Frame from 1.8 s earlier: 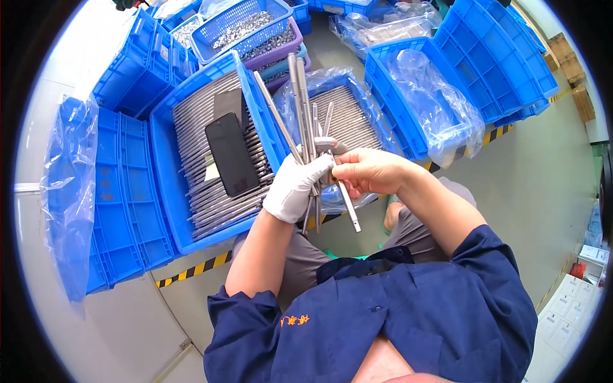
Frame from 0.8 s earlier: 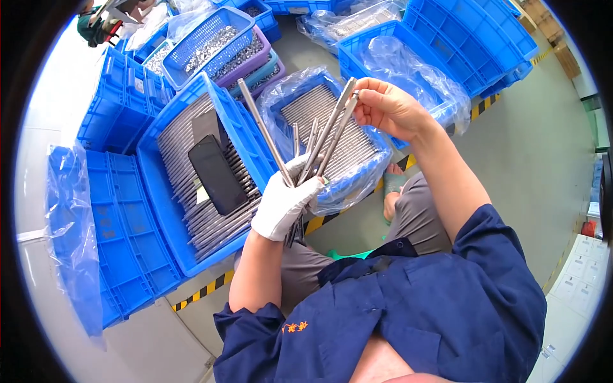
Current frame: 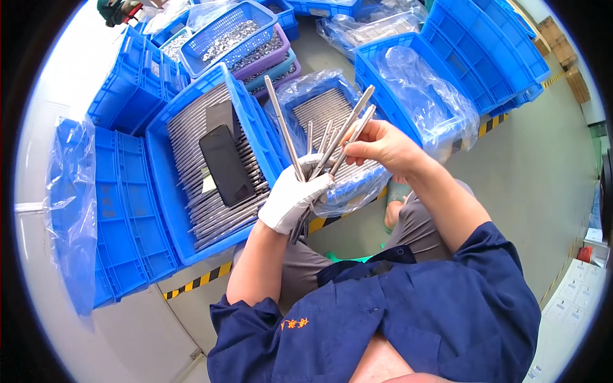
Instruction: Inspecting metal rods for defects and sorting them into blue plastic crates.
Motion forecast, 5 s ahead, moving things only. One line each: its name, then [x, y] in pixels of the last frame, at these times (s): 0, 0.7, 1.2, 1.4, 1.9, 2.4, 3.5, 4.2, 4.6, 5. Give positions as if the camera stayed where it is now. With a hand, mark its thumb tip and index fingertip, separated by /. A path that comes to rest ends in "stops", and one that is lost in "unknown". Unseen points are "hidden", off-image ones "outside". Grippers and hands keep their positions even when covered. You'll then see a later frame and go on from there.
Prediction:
bundle of steel rods: [309, 172] [309, 164] [292, 164] [322, 173] [316, 176] [305, 172] [340, 188] [329, 190] [297, 172] [255, 166]
small metal ring gauge: hidden hidden hidden [388, 94] [383, 105] hidden [382, 104] hidden hidden hidden
left hand: [332, 178]/[331, 166] [328, 164]/[325, 149] [310, 173]/[312, 153] [334, 191]/[342, 173] [327, 189]/[336, 174] [324, 166]/[322, 147] [344, 199]/[357, 191] [347, 191]/[348, 169] [312, 155]/[318, 142] [252, 145]/[261, 141]
right hand: [351, 142]/[346, 137] [333, 174]/[335, 181] [352, 171]/[347, 172] [397, 89]/[381, 91] [378, 115]/[370, 110] [361, 115]/[355, 117] [386, 97]/[375, 101] [344, 151]/[339, 149] [338, 157]/[331, 171] [326, 226]/[323, 228]

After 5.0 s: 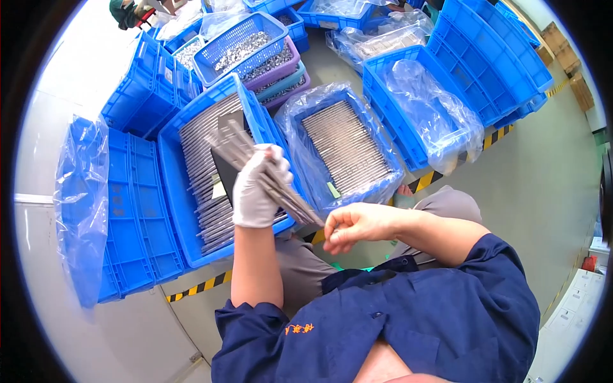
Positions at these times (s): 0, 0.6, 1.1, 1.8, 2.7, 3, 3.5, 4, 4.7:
bundle of steel rods: [265, 174] [286, 145] [337, 95] [41, 198] [67, 344] [52, 303] [72, 262] hidden hidden
clear plastic crate liner: [82, 201] [82, 201] [82, 201] [82, 201] [106, 231] [99, 218] [104, 212] stops
left hand: [263, 154]/[272, 151] [290, 120]/[284, 110] [390, 121]/[372, 112] [78, 217]/[73, 200] [72, 342]/[67, 332] [54, 298]/[52, 292] [77, 268]/[70, 247] [87, 221]/[90, 223] [71, 282]/[66, 270]
right hand: [332, 233]/[329, 236] [358, 129]/[341, 146] [383, 114]/[369, 116] [347, 109]/[343, 119] [74, 276]/[74, 271] [98, 313]/[89, 316] [107, 245]/[89, 259] [334, 55]/[325, 51] [69, 146]/[68, 144]

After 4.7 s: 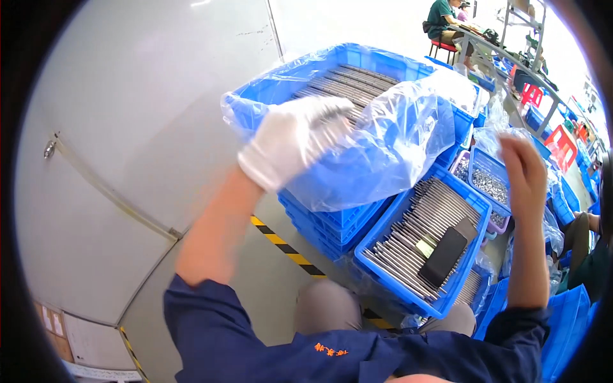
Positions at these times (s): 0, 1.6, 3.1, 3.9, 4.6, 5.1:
bundle of steel rods: hidden [440, 327] [432, 330] [463, 313] [499, 317] [502, 341]
left hand: [345, 127]/[341, 109] [431, 323]/[433, 317] [430, 336]/[429, 327] [470, 320]/[466, 317] [513, 323]/[513, 322] [488, 302]/[496, 313]
right hand: [506, 154]/[500, 145] [526, 365]/[529, 354] [523, 359]/[521, 362] [521, 355]/[518, 351] [511, 335]/[508, 324] [522, 340]/[522, 338]

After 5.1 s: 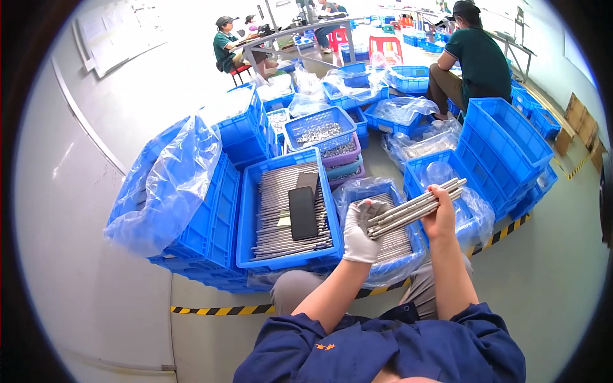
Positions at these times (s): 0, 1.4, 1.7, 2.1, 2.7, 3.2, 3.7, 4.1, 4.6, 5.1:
bundle of steel rods: [414, 209] [350, 205] [355, 207] [355, 208] [349, 206] [347, 204] [338, 201] [358, 212] [354, 214] [351, 215]
small metal ring gauge: hidden hidden [402, 172] [398, 176] hidden hidden hidden [405, 185] [403, 189] hidden
left hand: [352, 203]/[367, 202] [360, 221]/[364, 223] [364, 225]/[368, 227] [365, 227]/[370, 228] [358, 225]/[360, 220] [358, 222]/[362, 218] [350, 218]/[353, 215] [365, 233]/[366, 229] [364, 231]/[365, 230] [363, 226]/[366, 224]
right hand: [432, 188]/[432, 187] [398, 178]/[392, 171] [406, 174]/[397, 167] [399, 179]/[398, 169] [364, 218]/[363, 214] [376, 205]/[372, 210] [367, 271]/[365, 275] [409, 181]/[401, 183] [405, 189]/[402, 185] [366, 225]/[366, 220]

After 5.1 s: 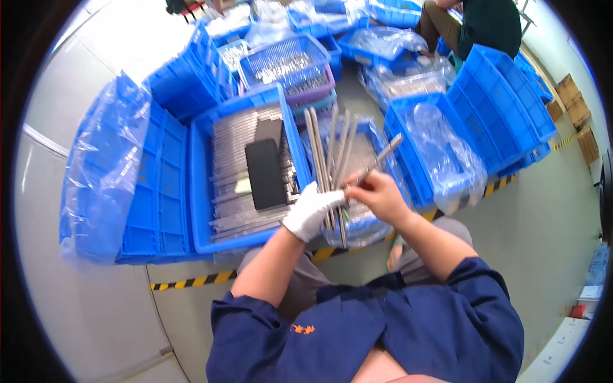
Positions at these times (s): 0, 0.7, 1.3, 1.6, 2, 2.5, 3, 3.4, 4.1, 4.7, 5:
bundle of steel rods: [329, 177] [325, 174] [328, 176] [333, 177] [334, 181] [329, 178] [321, 173] [321, 172] [344, 188] [338, 186] [337, 190]
left hand: [346, 194]/[350, 190] [342, 192]/[346, 185] [341, 194]/[343, 190] [345, 203]/[344, 204] [347, 203]/[346, 202] [347, 194]/[350, 189] [343, 189]/[343, 185] [340, 192]/[338, 179] [357, 210]/[359, 203] [352, 206]/[355, 202] [349, 200]/[354, 199]
right hand: [350, 192]/[349, 183] [344, 205]/[342, 213] [381, 150]/[376, 151] [385, 154]/[381, 152] [376, 165]/[368, 160] [366, 172]/[362, 170] [363, 175]/[360, 181] [341, 226]/[341, 231] [393, 147]/[386, 149] [380, 167]/[376, 161] [361, 181]/[357, 175]

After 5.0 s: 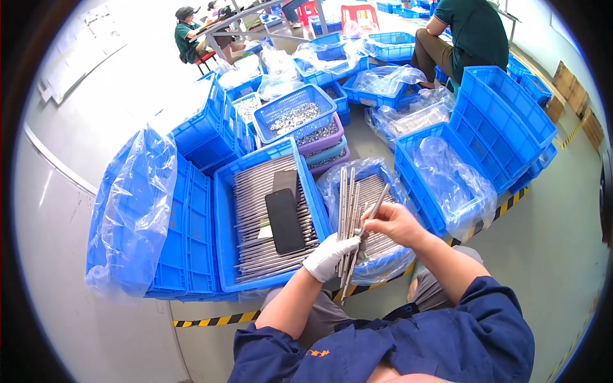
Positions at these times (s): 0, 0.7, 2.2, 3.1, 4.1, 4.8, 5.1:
bundle of steel rods: [349, 232] [334, 224] [355, 239] [345, 234] [333, 227] [341, 237] [346, 240]
left hand: [359, 240]/[365, 239] [351, 233]/[352, 221] [369, 252]/[373, 249] [363, 245]/[363, 243] [351, 232]/[349, 219] [361, 245]/[361, 224] [366, 252]/[367, 233]
right hand: [369, 222]/[365, 217] [369, 220]/[365, 232] [374, 213]/[372, 210] [372, 224]/[367, 219] [356, 251]/[354, 257] [388, 196]/[384, 196] [403, 180]/[392, 182]

